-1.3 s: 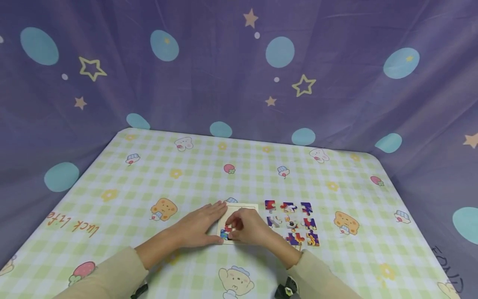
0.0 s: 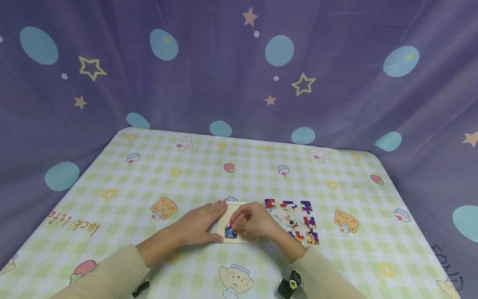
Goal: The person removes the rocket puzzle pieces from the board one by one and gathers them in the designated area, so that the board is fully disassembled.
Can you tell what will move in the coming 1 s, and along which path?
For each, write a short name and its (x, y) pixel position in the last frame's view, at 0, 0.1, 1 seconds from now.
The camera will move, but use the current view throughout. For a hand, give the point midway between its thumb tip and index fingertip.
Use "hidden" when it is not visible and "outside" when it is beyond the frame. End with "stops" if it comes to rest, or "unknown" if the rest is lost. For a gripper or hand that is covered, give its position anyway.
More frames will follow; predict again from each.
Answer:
blue and red puzzle piece: (231, 233) (233, 232) (271, 238)
right hand: (226, 225) (229, 224) (266, 230)

